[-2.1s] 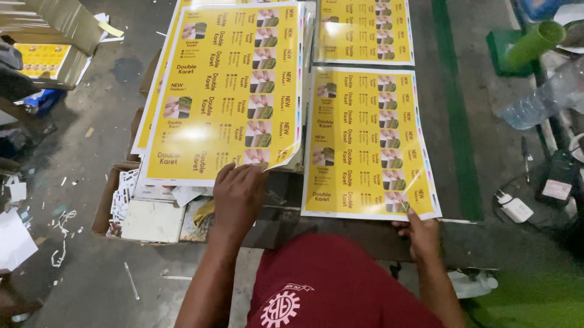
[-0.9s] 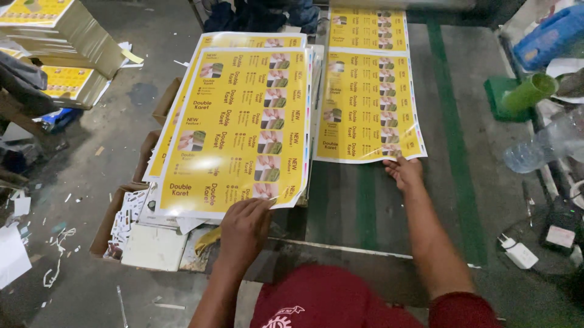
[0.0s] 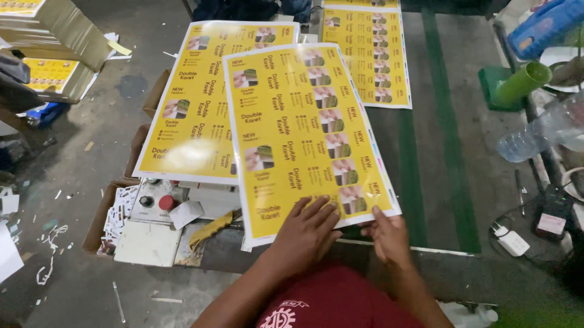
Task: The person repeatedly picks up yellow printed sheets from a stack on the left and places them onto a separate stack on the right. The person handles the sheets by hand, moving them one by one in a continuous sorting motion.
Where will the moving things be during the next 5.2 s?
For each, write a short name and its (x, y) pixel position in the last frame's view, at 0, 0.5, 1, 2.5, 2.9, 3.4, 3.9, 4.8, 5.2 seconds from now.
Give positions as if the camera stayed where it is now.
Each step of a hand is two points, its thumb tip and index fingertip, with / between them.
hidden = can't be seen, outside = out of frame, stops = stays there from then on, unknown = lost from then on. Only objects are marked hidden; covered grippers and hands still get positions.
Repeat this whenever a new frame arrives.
yellow printed sheet: (301, 138) (374, 151) (370, 122) (386, 47) (386, 47) (386, 47) (386, 47) hidden hidden
yellow printed sheet: (208, 100) (208, 100) (238, 105) (371, 162) (377, 148) (365, 62) stops
yellow printed sheet: hidden hidden hidden (228, 99) (237, 101) (241, 116) (292, 150) (371, 164) (366, 145)
yellow printed sheet: hidden hidden hidden hidden hidden hidden (201, 101) (237, 101) (234, 106)
left hand: (338, 233)/(336, 212) (287, 202)/(264, 167) (267, 185)/(269, 177) (278, 203)/(254, 173) (264, 182)/(262, 175) (259, 196)/(261, 191) (348, 242)/(347, 225) (257, 185)/(255, 176) (257, 187)/(255, 180)
right hand: (377, 211)/(372, 206) (423, 231)/(421, 229) (409, 176)/(411, 175) (438, 229)/(434, 227) (422, 220)/(424, 215) (410, 200)/(419, 195) (346, 218)/(346, 207) (421, 239)/(419, 240) (405, 206)/(404, 208)

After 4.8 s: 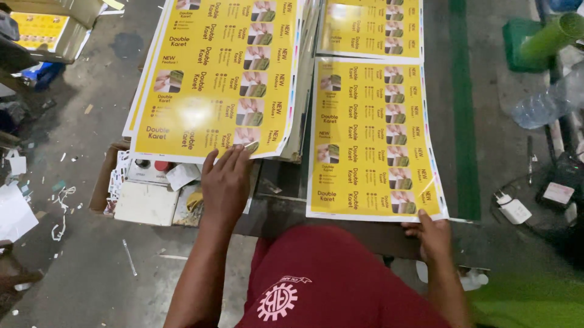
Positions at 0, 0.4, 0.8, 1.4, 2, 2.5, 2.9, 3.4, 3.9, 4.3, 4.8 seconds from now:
yellow printed sheet: (372, 135) (367, 114) (411, 59) (411, 59) (411, 59) (411, 59) (411, 59) (411, 59) hidden hidden hidden
yellow printed sheet: (224, 66) (220, 71) (232, 100) (308, 125) (397, 163) (376, 133) (359, 25) stops
yellow printed sheet: hidden hidden hidden (193, 69) (193, 69) (252, 82) (259, 98) (233, 137) (289, 163) (350, 166) (366, 136)
yellow printed sheet: hidden hidden hidden hidden hidden hidden hidden (149, 52) (149, 52) (149, 52) (215, 63)
left hand: (251, 159)/(248, 150) (250, 161)/(249, 154) (263, 188)/(267, 181) (315, 206)/(316, 185) (273, 157)/(267, 141) (271, 156)/(270, 149) (287, 176)/(290, 159) (325, 237)/(326, 224) (234, 148)/(228, 128) (229, 156)/(226, 136) (231, 157)/(233, 141)
right hand: (422, 211)/(420, 212) (407, 179)/(406, 181) (393, 202)/(396, 189) (379, 205)/(375, 202) (435, 242)/(434, 238) (399, 203)/(396, 201) (378, 220)/(374, 210) (330, 229)/(327, 218) (381, 255)/(382, 246) (403, 257)/(404, 247) (391, 208)/(392, 203)

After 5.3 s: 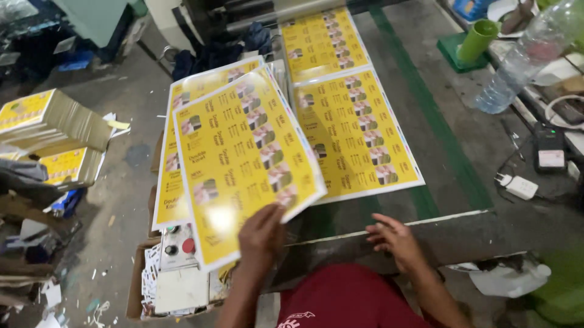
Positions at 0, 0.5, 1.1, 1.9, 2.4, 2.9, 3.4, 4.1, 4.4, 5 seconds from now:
yellow printed sheet: (245, 162) (327, 160) (379, 168) (361, 151) (311, 66) stops
yellow printed sheet: hidden (209, 145) (221, 132) (227, 143) (260, 159) (338, 165) (370, 172) (362, 159) (330, 77) (330, 77)
yellow printed sheet: hidden hidden hidden hidden (183, 151) (183, 151) (220, 138) (230, 144) (230, 153) (312, 161)
left hand: (279, 223)/(281, 208) (336, 238)/(324, 211) (252, 213)/(246, 195) (243, 209)/(243, 201) (311, 230)/(312, 211) (279, 219)/(276, 201) (242, 216)/(239, 202) (246, 209)/(246, 205) (247, 225)/(248, 214) (328, 237)/(320, 220)
right hand: (379, 227)/(374, 216) (379, 223)/(373, 217) (434, 236)/(429, 231) (404, 212)/(402, 209) (361, 234)/(355, 222) (407, 230)/(406, 220) (432, 245)/(430, 239) (417, 219)/(419, 217) (422, 215)/(423, 206) (382, 226)/(379, 214)

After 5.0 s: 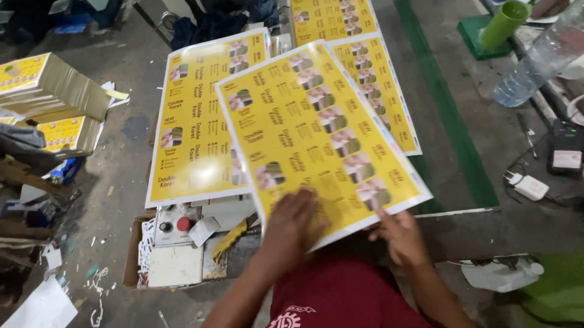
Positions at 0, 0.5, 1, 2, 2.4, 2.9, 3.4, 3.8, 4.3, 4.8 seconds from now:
yellow printed sheet: (315, 144) (378, 157) (370, 160) (330, 42) stops
yellow printed sheet: (199, 118) (218, 119) (221, 127) (251, 151) (313, 151) (380, 161) (375, 158) (365, 141) (322, 47) (322, 47)
yellow printed sheet: hidden hidden hidden (172, 118) (172, 118) (172, 118) (225, 114) (232, 116) (238, 133) (308, 154)
left hand: (326, 223)/(319, 205) (255, 209)/(248, 195) (248, 200)/(245, 193) (322, 225)/(320, 213) (308, 221)/(305, 198) (259, 209)/(245, 184) (244, 191)/(242, 184) (255, 191)/(254, 187) (298, 215)/(297, 206) (283, 200)/(279, 180)
right hand: (380, 213)/(378, 201) (429, 233)/(425, 228) (423, 236)/(419, 232) (354, 239)/(349, 216) (397, 220)/(393, 211) (437, 241)/(433, 237) (430, 240)/(426, 235) (416, 213)/(414, 211) (372, 225)/(369, 213) (393, 213)/(393, 205)

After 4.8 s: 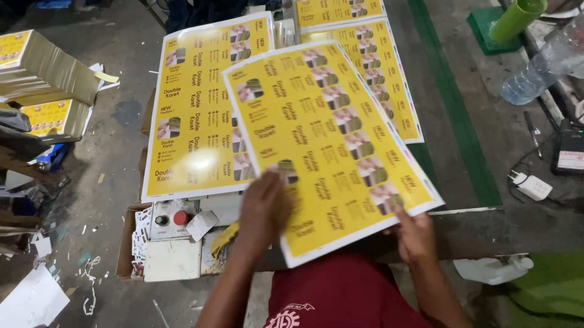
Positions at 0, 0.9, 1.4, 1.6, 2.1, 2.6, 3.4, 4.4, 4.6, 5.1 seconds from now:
yellow printed sheet: (324, 148) (382, 152) (372, 137) outside stops
yellow printed sheet: (201, 108) (233, 108) (235, 121) (232, 120) (282, 144) (356, 155) (375, 154) (347, 27) stops
yellow printed sheet: hidden hidden hidden hidden (182, 97) (182, 97) (226, 114) (281, 146) (300, 145) (387, 151)
left hand: (288, 193)/(284, 174) (243, 187)/(241, 177) (250, 186)/(249, 182) (245, 190)/(244, 185) (352, 224)/(350, 205) (265, 201)/(236, 174) (243, 187)/(241, 181) (345, 228)/(342, 207) (325, 221)/(323, 202) (275, 196)/(245, 164)
right hand: (396, 209)/(396, 200) (432, 225)/(429, 222) (411, 194)/(409, 193) (417, 200)/(422, 193) (355, 216)/(350, 198) (437, 219)/(434, 210) (435, 225)/(431, 223) (348, 216)/(338, 212) (376, 205)/(368, 202) (441, 221)/(437, 214)

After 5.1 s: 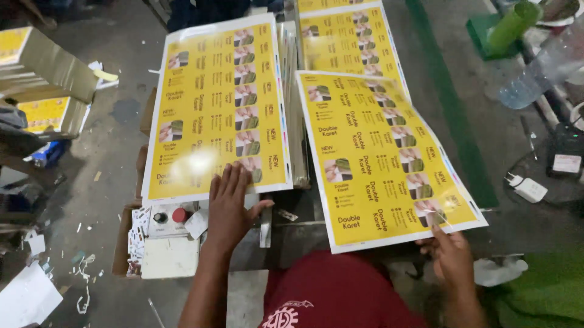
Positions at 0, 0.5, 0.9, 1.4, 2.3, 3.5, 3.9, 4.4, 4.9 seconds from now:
yellow printed sheet: (383, 159) (378, 163) (367, 143) (341, 59) (341, 59) (341, 59) (341, 59) (341, 59) hidden
yellow printed sheet: (219, 108) (216, 114) (219, 117) (259, 128) (376, 174) (379, 121) stops
yellow printed sheet: hidden hidden hidden (174, 115) (214, 118) (242, 147) (335, 160) (370, 165) (386, 167)
left hand: (272, 202)/(243, 169) (242, 187)/(235, 186) (239, 197)/(244, 187) (297, 209)/(302, 202) (239, 203)/(238, 187) (264, 215)/(269, 203) (380, 237)/(373, 213) (283, 197)/(267, 178) (261, 191)/(255, 180)
right hand: (437, 229)/(433, 223) (429, 238)/(427, 231) (406, 210)/(402, 207) (371, 216)/(367, 204) (433, 246)/(431, 238) (410, 220)/(407, 212) (372, 224)/(363, 222) (431, 223)/(426, 216) (439, 236)/(437, 230)

